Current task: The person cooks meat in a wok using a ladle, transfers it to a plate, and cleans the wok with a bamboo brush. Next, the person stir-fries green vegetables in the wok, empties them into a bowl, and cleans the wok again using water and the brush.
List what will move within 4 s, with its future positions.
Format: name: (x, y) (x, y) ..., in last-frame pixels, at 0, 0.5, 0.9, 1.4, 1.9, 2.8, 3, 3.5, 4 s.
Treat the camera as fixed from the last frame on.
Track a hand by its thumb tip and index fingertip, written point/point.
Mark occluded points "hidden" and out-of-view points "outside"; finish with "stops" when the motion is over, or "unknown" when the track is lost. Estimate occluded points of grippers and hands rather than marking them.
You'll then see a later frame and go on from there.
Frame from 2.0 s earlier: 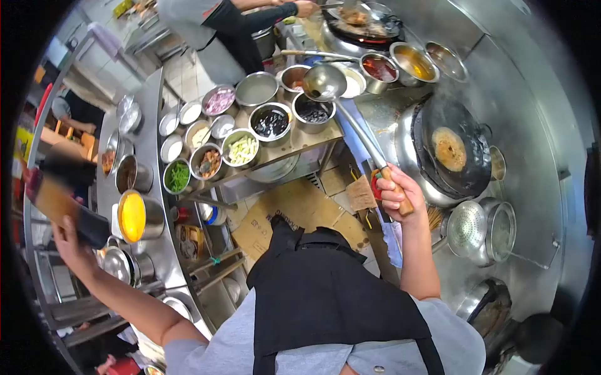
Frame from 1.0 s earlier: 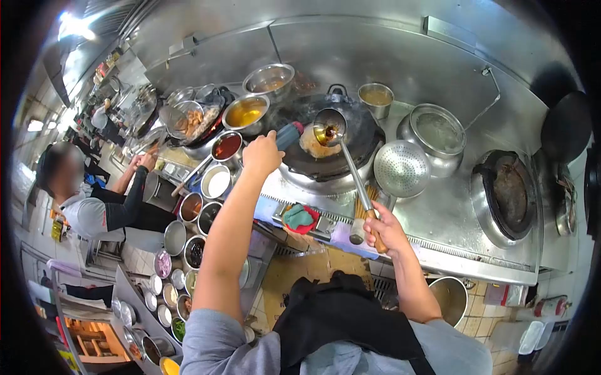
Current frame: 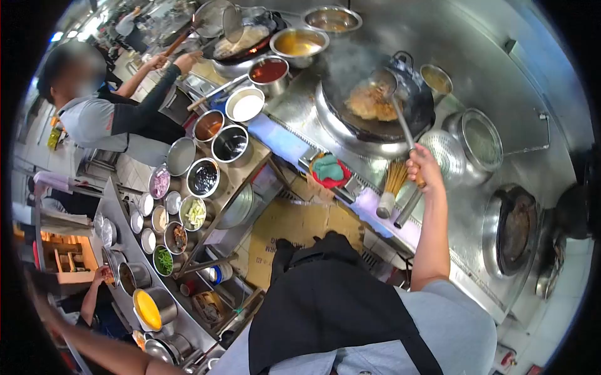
steel ladle with wooden handle: (400, 117) (378, 124) (396, 110) (388, 125) (412, 124) (434, 70) (434, 88) (485, 134) (509, 101)
right hand: (412, 155)/(414, 146) (384, 144)/(382, 147) (404, 145)/(409, 136) (418, 184)/(416, 161) (424, 176)/(428, 165) (423, 86)/(427, 86) (432, 99)/(435, 99) (485, 137)/(487, 140) (508, 120)/(506, 123)

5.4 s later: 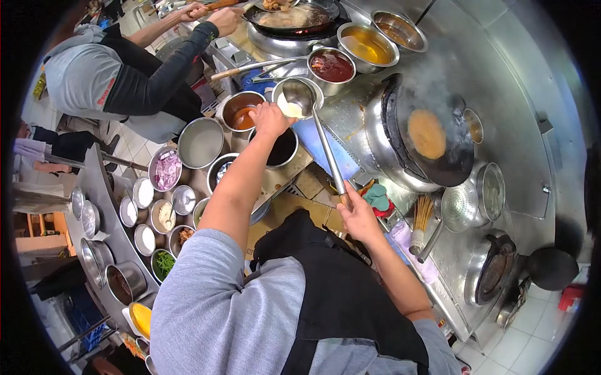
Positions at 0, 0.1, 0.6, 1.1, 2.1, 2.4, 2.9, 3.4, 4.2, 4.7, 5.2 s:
steel ladle with wooden handle: (322, 139) (325, 138) (442, 166) (446, 175) (441, 163) (445, 165) (444, 167) (435, 151) (327, 144) (438, 170) (450, 179)
left hand: (295, 121)/(274, 110) (293, 121)/(273, 110) (301, 187)/(296, 177) (430, 191)/(433, 186) (414, 196)/(424, 176) (361, 226)/(361, 219) (283, 220)/(278, 219) (280, 116)/(289, 118) (273, 95)/(293, 105) (300, 186)/(309, 192) (294, 236)/(289, 237)
right hand: (341, 205)/(346, 181) (346, 200)/(347, 182) (421, 232)/(430, 215) (434, 227)/(444, 211) (430, 214)/(437, 203) (432, 207)/(443, 194) (434, 215)/(438, 204) (423, 217)/(431, 200) (342, 203)/(345, 182) (438, 235)/(437, 216) (449, 234)/(451, 218)

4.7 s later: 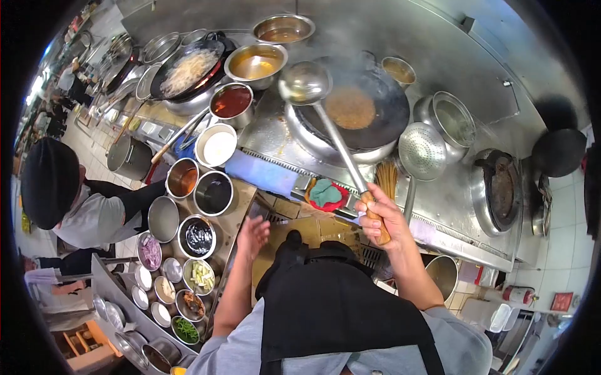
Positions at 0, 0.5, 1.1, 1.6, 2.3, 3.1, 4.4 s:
steel ladle with wooden handle: (336, 141) (378, 136) (392, 115) (402, 117) (418, 121) (414, 160) (431, 72)
shallow steel meat bowl: hidden hidden outside outside (251, 298) (357, 78) hidden
left hand: (248, 218)/(262, 218) (275, 261)/(274, 264) outside outside (261, 313)/(260, 314) (344, 92)/(343, 87) (286, 374)/outside
right hand: (372, 203)/(365, 184) (411, 189)/(407, 172) (414, 145)/(412, 129) (411, 136)/(409, 133) (440, 170)/(436, 174) (403, 227)/(410, 211) (434, 98)/(433, 88)

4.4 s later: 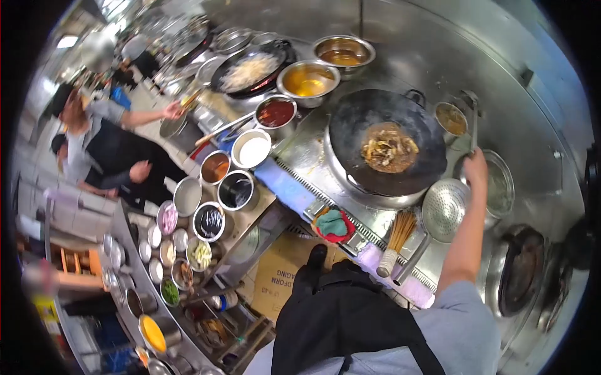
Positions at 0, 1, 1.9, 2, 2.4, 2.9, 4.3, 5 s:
steel ladle with wooden handle: (474, 127) (318, 95) (409, 190) (416, 188) (379, 182) (383, 227) (375, 232) (409, 212)
black wok: (388, 143) (388, 143) (388, 143) (388, 143) (387, 144) (373, 161) (369, 161) (375, 155)
green cloth: (332, 223) (340, 228) (324, 192) (332, 187) (352, 182) (347, 196) (341, 207) (349, 199)
left hand: (235, 366)/(235, 368) (335, 236)/(336, 217) (323, 183)/(332, 191) (333, 174)/(339, 188) (362, 170)/(360, 178) (353, 188)/(354, 194) (348, 197)/(349, 204) (354, 195)/(355, 199)
right hand: (471, 157)/(474, 145) (308, 124)/(315, 120) (372, 245)/(388, 234) (381, 229)/(398, 219) (371, 240)/(385, 220) (388, 311)/(396, 282) (376, 318)/(387, 291) (407, 280)/(422, 260)

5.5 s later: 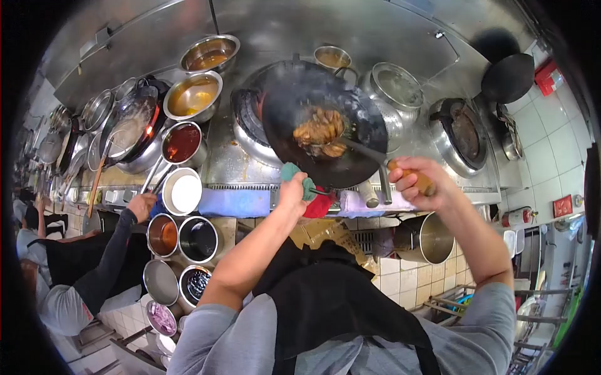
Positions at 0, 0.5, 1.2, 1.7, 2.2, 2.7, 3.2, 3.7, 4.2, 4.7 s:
steel ladle with wooden handle: (368, 152) (357, 154) (347, 131) (340, 170) (317, 181) (317, 181) (317, 186) (396, 328) outside outside
black wok: (324, 127) (301, 114) (298, 118) (300, 123) (310, 118) (307, 118) (309, 118) (422, 261) (417, 346) (406, 335)
green cloth: (300, 181) (301, 167) (292, 184) (294, 188) (291, 190) (288, 191) (277, 186) (353, 289) (376, 331) (368, 319)
left hand: (305, 174)/(302, 173) (307, 159)/(307, 163) (295, 173)/(295, 176) (299, 182)/(300, 182) (297, 184)/(296, 186) (294, 180)/(294, 185) (283, 178)/(283, 180) (362, 285)/(357, 294) (381, 335)/(375, 337) (372, 324)/(367, 324)
right hand: (402, 161)/(401, 164) (408, 180)/(400, 177) (407, 207)/(391, 190) (375, 211)/(371, 212) (336, 237)/(335, 221) (321, 237)/(321, 227) (319, 231)/(318, 229) (376, 371)/(378, 362) outside outside

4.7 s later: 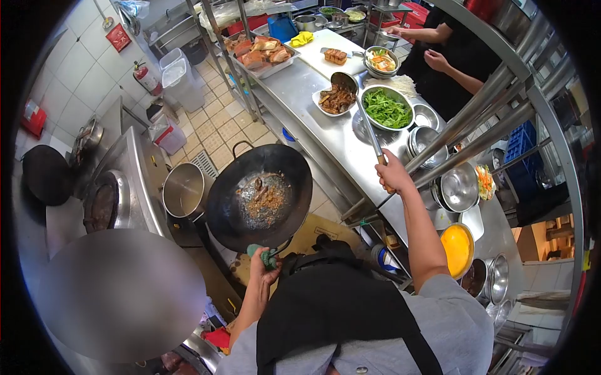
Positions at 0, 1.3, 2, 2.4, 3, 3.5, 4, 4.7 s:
steel ladle with wooden handle: (367, 127) (318, 172) (293, 203) (276, 230) (276, 201) (276, 246) (270, 239) (276, 215)
black wok: (258, 197) (256, 198) (258, 210) (254, 212) (250, 224) (255, 229) (236, 224) (245, 233)
green cloth: (264, 256) (266, 249) (267, 251) (263, 253) (255, 269) (258, 266) (248, 267) (245, 279)
left hand: (266, 247)/(270, 251) (269, 241)/(272, 244) (270, 243)/(271, 247) (265, 245)/(267, 247) (257, 261)/(260, 265) (259, 259)/(260, 263) (253, 261)/(251, 262) (247, 271)/(249, 274)
right hand: (377, 168)/(379, 151) (358, 208)/(351, 197) (321, 232)/(320, 214) (332, 249)/(320, 248) (310, 231)/(307, 215) (319, 251)/(310, 252) (300, 256)/(297, 248) (303, 238)/(298, 225)

